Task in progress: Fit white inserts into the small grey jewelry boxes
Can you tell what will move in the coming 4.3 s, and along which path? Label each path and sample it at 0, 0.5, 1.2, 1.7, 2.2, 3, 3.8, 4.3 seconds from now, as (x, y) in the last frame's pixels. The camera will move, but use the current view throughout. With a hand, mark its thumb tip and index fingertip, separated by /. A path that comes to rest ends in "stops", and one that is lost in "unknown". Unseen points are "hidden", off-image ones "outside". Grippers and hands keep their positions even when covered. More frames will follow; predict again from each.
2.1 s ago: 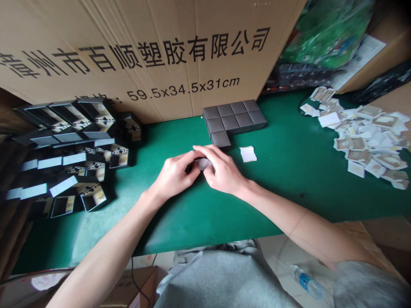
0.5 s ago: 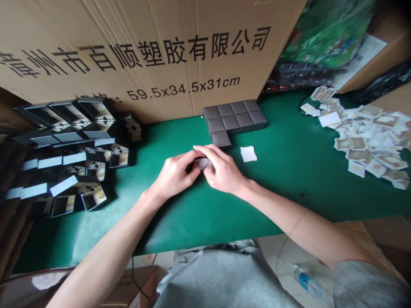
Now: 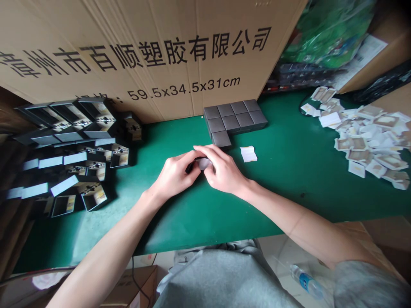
handful of white inserts: hidden hidden hidden (358, 145) (330, 143) (273, 138) (265, 134) (256, 132)
right hand: (211, 165)/(194, 149) (204, 167)/(193, 149) (313, 112)/(300, 109) (337, 146)/(361, 139) (321, 147)/(334, 132) (279, 139)/(279, 124) (257, 140)/(263, 118) (257, 132)/(251, 115)

